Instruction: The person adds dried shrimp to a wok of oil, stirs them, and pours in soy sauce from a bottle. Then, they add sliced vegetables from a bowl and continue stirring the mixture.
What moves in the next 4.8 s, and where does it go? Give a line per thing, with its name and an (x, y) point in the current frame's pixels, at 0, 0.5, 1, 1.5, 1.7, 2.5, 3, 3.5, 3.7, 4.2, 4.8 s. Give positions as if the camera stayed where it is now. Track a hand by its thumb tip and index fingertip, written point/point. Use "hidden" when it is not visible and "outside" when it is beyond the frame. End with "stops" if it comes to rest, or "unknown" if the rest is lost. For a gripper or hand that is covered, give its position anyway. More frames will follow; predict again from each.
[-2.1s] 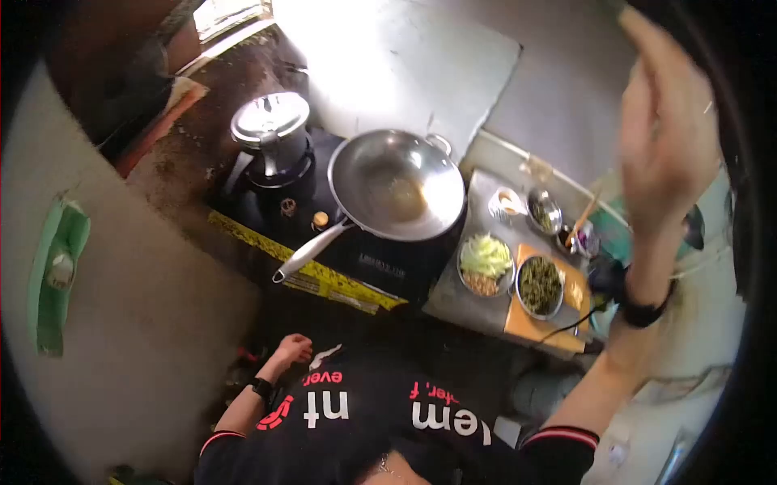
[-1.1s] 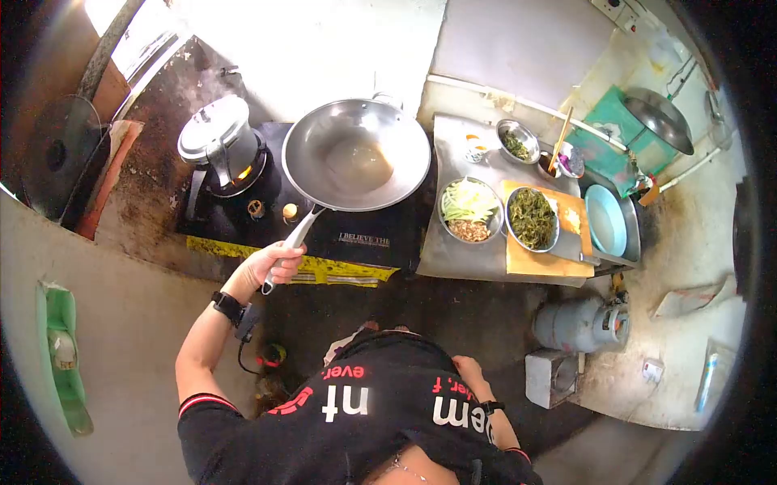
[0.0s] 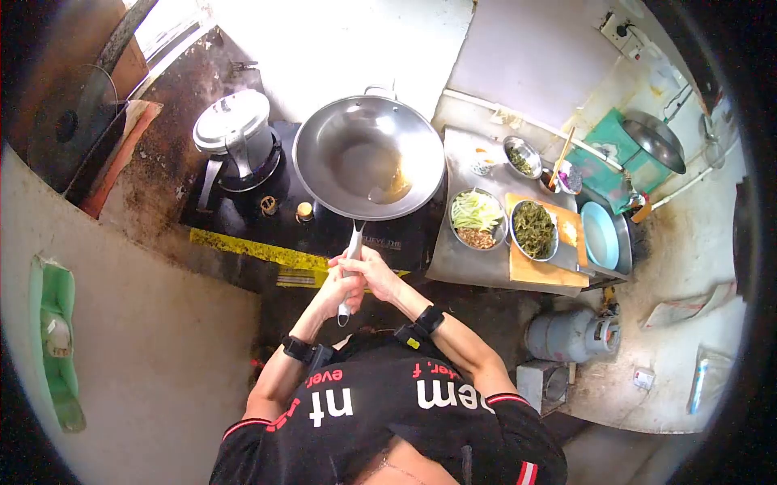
steel wok with long handle: (369, 159) (388, 157) (385, 160) (384, 148) (389, 148) (373, 148) (376, 156) stops
left hand: (361, 282)/(360, 273) (376, 269)/(368, 273) (378, 281)/(370, 286) (382, 267)/(377, 264) (388, 259)/(380, 262) (376, 280)/(373, 271) (381, 263)/(373, 270) (374, 266)/(370, 266) (374, 263)/(375, 265) (331, 314)/(334, 310) (311, 360)/(310, 363)
right hand: (343, 261)/(341, 260) (354, 251)/(355, 251) (359, 259)/(356, 261) (360, 253)/(360, 251) (366, 245)/(365, 246) (356, 263)/(353, 260) (357, 252)/(356, 253) (354, 254)/(348, 252) (376, 262)/(368, 260) (454, 331)/(450, 329) (450, 349)/(449, 349)

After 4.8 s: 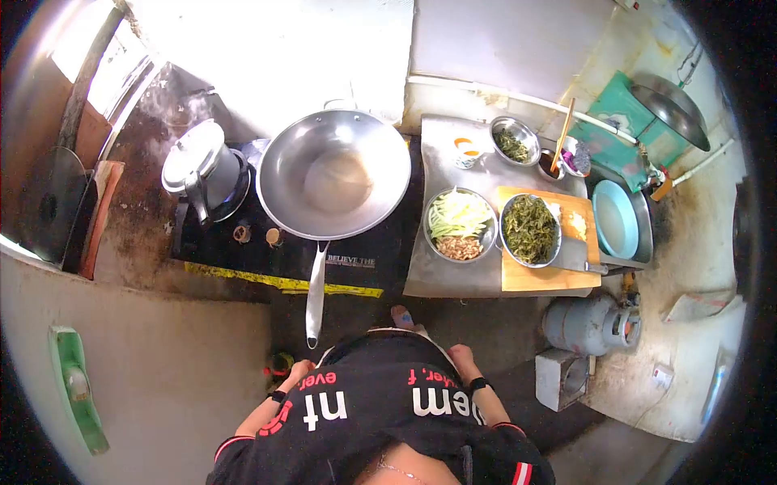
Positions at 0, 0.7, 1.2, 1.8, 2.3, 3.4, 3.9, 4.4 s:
left hand: (313, 369)/(312, 372) (312, 362)/(308, 363) (312, 372)/(308, 372) (304, 364)/(300, 362) (304, 371)/(300, 371) (368, 407)/(365, 408) (371, 405)/(371, 405) (361, 398)/(363, 398)
right hand: (448, 356)/(448, 356) (447, 352)/(446, 358) (443, 360)/(441, 360) (434, 372)/(432, 373) (436, 370)/(438, 370) (486, 358)/(484, 357) stops

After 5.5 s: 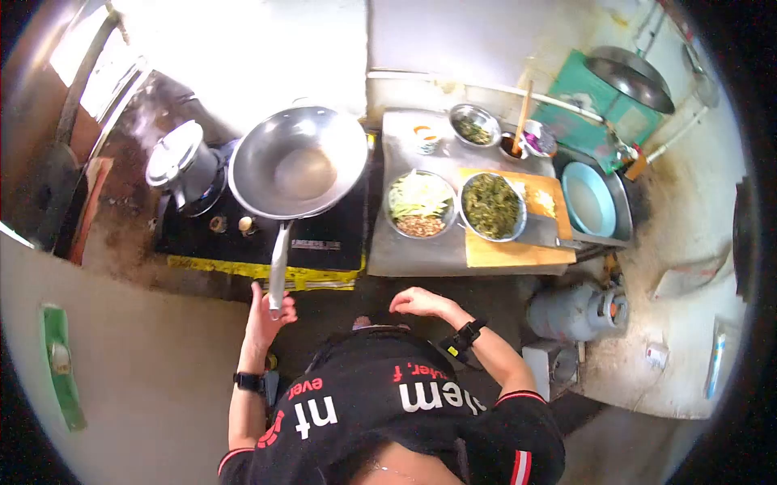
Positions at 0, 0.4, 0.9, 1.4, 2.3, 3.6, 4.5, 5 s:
left hand: (252, 284)/(286, 294) (288, 271)/(294, 276) (302, 274)/(299, 277) (314, 269)/(313, 273) (329, 275)/(324, 274) (317, 289)/(311, 289) (314, 274)/(310, 275) (311, 274)/(308, 273)
right hand: (396, 309)/(392, 310) (301, 265)/(297, 271) (287, 264)/(287, 268) (297, 264)/(298, 263) (308, 271)/(306, 269) (296, 282)/(293, 280) (294, 264)/(294, 265) (399, 177)/(405, 170)

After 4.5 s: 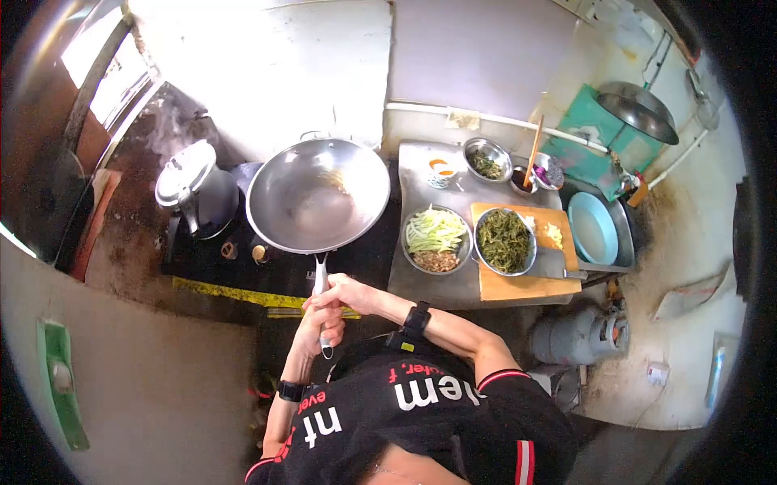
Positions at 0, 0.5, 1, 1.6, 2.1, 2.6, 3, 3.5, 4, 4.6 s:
stainless steel countertop: (476, 227) (476, 227) (476, 227) (476, 227) (476, 227) (494, 239) (496, 238) (493, 237) (490, 236) (482, 230)
left hand: (337, 310)/(331, 311) (333, 310)/(329, 308) (333, 309)/(328, 309) (321, 295)/(338, 305) (383, 302)/(379, 288) (369, 266)/(367, 274) (377, 262)/(370, 269) (371, 266)/(366, 274) (376, 267)/(372, 276) (386, 265)/(382, 274)
right hand: (315, 299)/(314, 299) (421, 215)/(425, 207) (430, 188)/(431, 151) (447, 176)/(445, 152) (604, 277)/(602, 277) (578, 288)/(567, 286) (578, 289)/(564, 283) (582, 286)/(569, 279) stops

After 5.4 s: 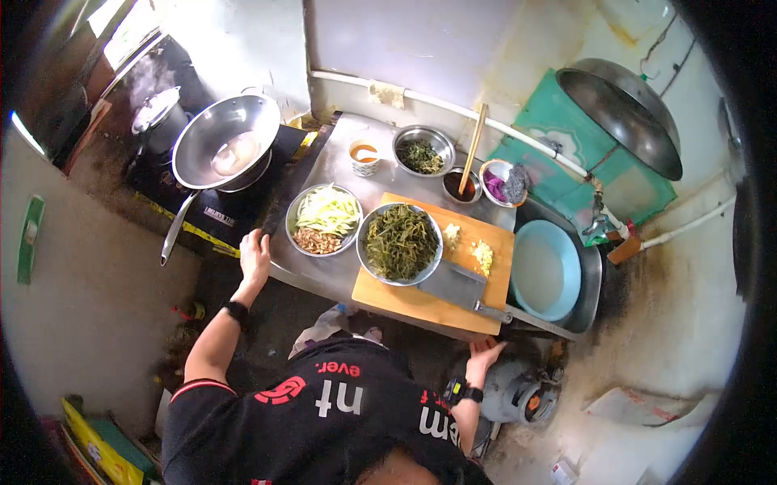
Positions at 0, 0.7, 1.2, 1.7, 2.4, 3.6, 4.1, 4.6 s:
steel wok with long handle: (226, 142) (226, 142) (215, 144) (200, 145) (204, 140) (213, 143) (213, 143) (204, 140)
left hand: (265, 236)/(260, 232) (161, 233)/(183, 234) (190, 231)/(190, 230) (187, 249)/(182, 251) (195, 232)/(189, 240) (168, 184)/(172, 169) (170, 177)/(162, 174) (189, 219)/(205, 229)
right hand: (505, 342)/(489, 335) (403, 353)/(403, 357) (191, 223)/(196, 227) (176, 239)/(180, 236) (187, 225)/(188, 224) (201, 229)/(210, 226) (202, 226)/(207, 227) (190, 217)/(195, 218)

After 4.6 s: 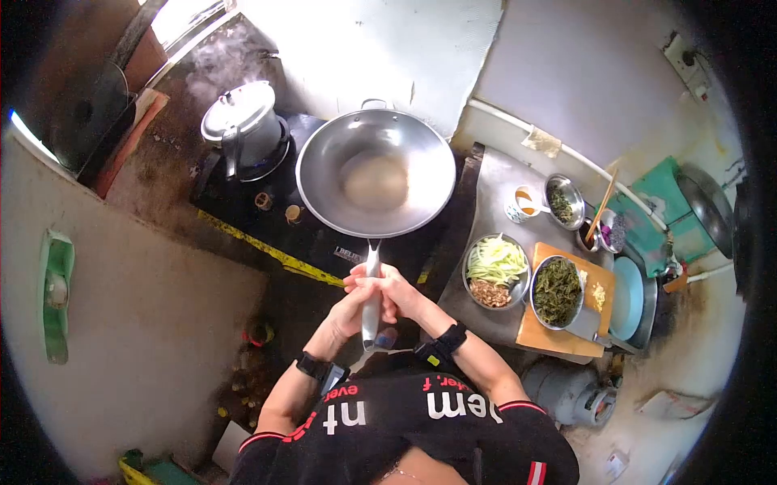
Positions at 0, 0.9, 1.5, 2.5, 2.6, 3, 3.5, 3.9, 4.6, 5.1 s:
steel wok with long handle: (375, 173) (366, 164) (386, 188) (373, 193) (373, 195) (380, 192) (426, 195) (500, 206) (581, 220) (602, 221)
left hand: (374, 286)/(391, 296) (370, 308)/(361, 310) (377, 306)/(366, 312) (371, 317)/(355, 325) (370, 319)/(353, 326) (363, 320)/(347, 324) unknown
right hand: (362, 278)/(354, 273) (347, 297)/(346, 293) (358, 296)/(352, 296) (349, 305)/(343, 304) (348, 306)/(345, 304) (341, 305)/(338, 304) (369, 312)/(368, 313) (433, 319)/(420, 321) (524, 309)/(515, 317) (557, 300)/(542, 308)

